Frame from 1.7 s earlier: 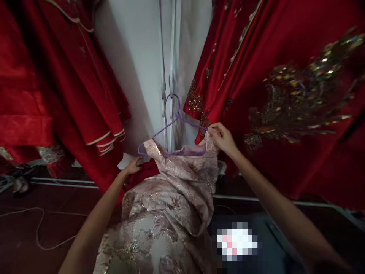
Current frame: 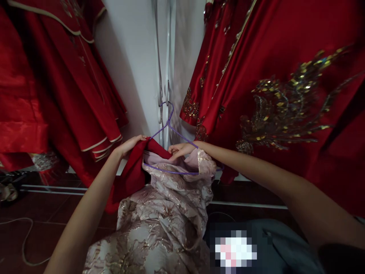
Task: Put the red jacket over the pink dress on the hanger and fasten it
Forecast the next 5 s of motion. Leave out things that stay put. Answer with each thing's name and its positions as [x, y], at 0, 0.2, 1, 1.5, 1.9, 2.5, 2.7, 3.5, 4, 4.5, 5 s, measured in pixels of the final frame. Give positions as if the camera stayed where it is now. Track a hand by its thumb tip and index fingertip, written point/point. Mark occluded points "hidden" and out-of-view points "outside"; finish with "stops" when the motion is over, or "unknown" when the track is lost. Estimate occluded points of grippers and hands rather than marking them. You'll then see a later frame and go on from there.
red jacket with flower clasps: [136, 164] [144, 157] [166, 148] [171, 149] [173, 148] [172, 150] [172, 151] [170, 152] [170, 152] [170, 156] [168, 163]
pink brocade dress: [163, 219] [164, 216] [155, 242] stops
purple clothes hanger: [171, 138] [173, 135] [163, 131] [170, 127] stops
left hand: [145, 138]/[150, 140] [150, 140]/[150, 143] [144, 138]/[143, 143] unknown
right hand: [172, 160]/[170, 157] [177, 149]/[176, 143] [228, 142]/[225, 141] [194, 152]/[202, 147] [177, 162]/[180, 162] [174, 164]/[173, 159] [176, 165]/[174, 159] [173, 165]/[170, 158] [173, 167]/[170, 157] [200, 178]/[198, 175] [169, 185]/[173, 177]

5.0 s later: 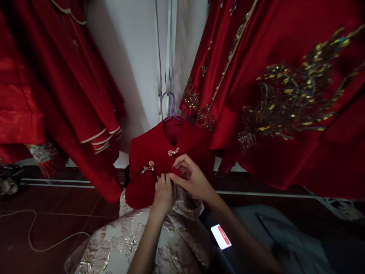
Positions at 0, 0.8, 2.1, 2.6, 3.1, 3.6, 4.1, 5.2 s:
left hand: [175, 187]/[174, 176] [154, 168]/[151, 164] [157, 167]/[154, 162] [156, 166]/[154, 162] [155, 166]/[155, 164] [158, 180]/[157, 174] [162, 178]/[163, 175] [163, 177]/[160, 174]
right hand: [172, 175]/[175, 167] [159, 167]/[159, 159] [162, 165]/[159, 162] [161, 165]/[158, 162] [161, 164]/[157, 161] [178, 174]/[177, 171] [179, 165]/[179, 163] [167, 172]/[166, 170]

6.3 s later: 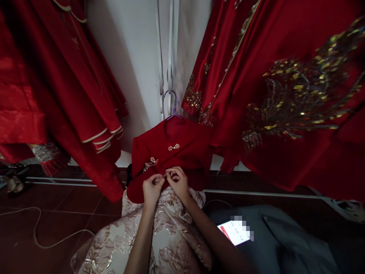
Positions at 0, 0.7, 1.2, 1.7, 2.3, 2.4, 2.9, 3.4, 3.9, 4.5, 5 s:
left hand: [165, 178]/[164, 177] [158, 177]/[155, 175] [164, 178]/[161, 174] [165, 179]/[161, 175] [165, 179]/[162, 176] [165, 179]/[162, 176] [166, 180]/[164, 179] [167, 178]/[162, 177] [156, 163]/[157, 161] [154, 158]/[154, 158] [154, 156]/[146, 156]
right hand: [169, 175]/[166, 172] [176, 176]/[173, 175] [176, 176]/[174, 177] [175, 175]/[172, 173] [171, 175]/[170, 172] [171, 176]/[170, 173] [171, 178]/[171, 176] [171, 179]/[171, 176] [176, 181]/[175, 179] [160, 179]/[160, 176] [163, 177]/[165, 171]

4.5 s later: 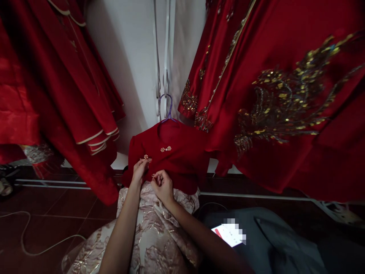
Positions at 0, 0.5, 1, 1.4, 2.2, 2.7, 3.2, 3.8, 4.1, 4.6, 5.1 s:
red jacket with flower clasps: [168, 158] [167, 160] [171, 159] [171, 161] [162, 139] [134, 172] stops
pink brocade dress: [151, 231] [151, 231] [151, 231] [151, 231] [151, 231] [159, 213] [159, 214] [155, 217] [160, 216] [159, 213] [162, 216]
purple clothes hanger: [169, 118] [169, 118] [169, 118] [169, 118] [169, 118] [169, 118] [169, 118] [169, 118] [169, 118] [169, 118] [172, 125]
left hand: [150, 160]/[150, 160] [149, 159]/[141, 158] [170, 152]/[170, 151] [168, 149]/[167, 146] [131, 139]/[131, 133] [132, 161]/[132, 161] [141, 137]/[143, 138] [141, 158]/[141, 158] [170, 154]/[172, 156] [169, 157]/[170, 159] [168, 154]/[170, 154]
right hand: [155, 181]/[155, 178] [158, 179]/[160, 173] [183, 192]/[183, 187] [172, 145]/[172, 140] [188, 138]/[200, 136] [201, 147]/[205, 148] [201, 140]/[198, 138] [210, 167]/[208, 167] [210, 146]/[207, 146] [226, 135]/[225, 135] [204, 131]/[203, 131]

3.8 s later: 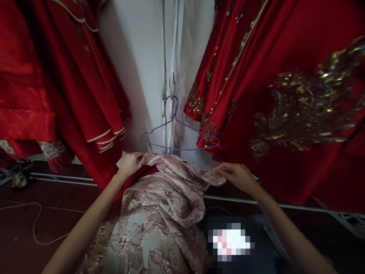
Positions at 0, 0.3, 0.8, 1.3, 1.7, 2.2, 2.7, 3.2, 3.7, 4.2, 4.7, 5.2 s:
red jacket with flower clasps: [139, 175] [139, 175] [139, 175] [139, 175] [139, 175] [139, 175] [143, 171] [133, 163] [142, 162] [139, 161] [145, 153] [169, 144]
pink brocade dress: [160, 217] [165, 215] [164, 213] [167, 216] [163, 210] [164, 211] [164, 211] [164, 209] [166, 211] [164, 214] [162, 213] [157, 229]
left hand: [147, 158]/[147, 158] [176, 155]/[178, 157] [175, 158]/[176, 160] [174, 155]/[176, 155] [142, 150]/[141, 151] [144, 143]/[144, 143] [145, 157]/[143, 156] [138, 138]/[137, 139] [158, 133]/[154, 136] [151, 132]/[153, 137] [150, 134]/[152, 138] [152, 135]/[149, 140]
right hand: [217, 169]/[214, 170] [217, 149]/[214, 149] [234, 138]/[233, 138] [212, 133]/[210, 133] [212, 131]/[212, 131] [211, 131]/[211, 132] [209, 133]/[209, 133] [209, 132]/[210, 134] [201, 141]/[211, 147] [173, 150]/[169, 150] [180, 141]/[177, 134] [234, 136]/[227, 133]

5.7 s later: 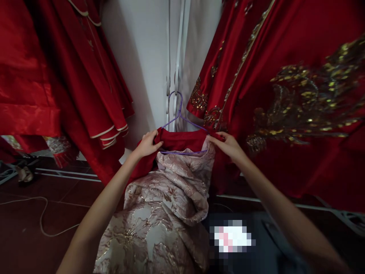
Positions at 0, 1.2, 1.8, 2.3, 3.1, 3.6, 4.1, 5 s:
red jacket with flower clasps: [176, 142] [178, 148] [177, 149] [177, 148] [176, 149] [173, 154] [176, 152] [175, 155]
left hand: [162, 143]/[158, 141] [175, 162]/[171, 156] [177, 164]/[178, 160] [177, 165]/[179, 162] [149, 173]/[152, 167] [174, 189]/[172, 184] [176, 187]/[179, 187] [159, 166]/[157, 162]
right hand: [207, 139]/[210, 138] [184, 158]/[182, 154] [182, 161]/[180, 155] [179, 162]/[177, 153] [186, 192]/[191, 166] [205, 169]/[206, 168] [167, 162]/[161, 158] [168, 170]/[165, 168]

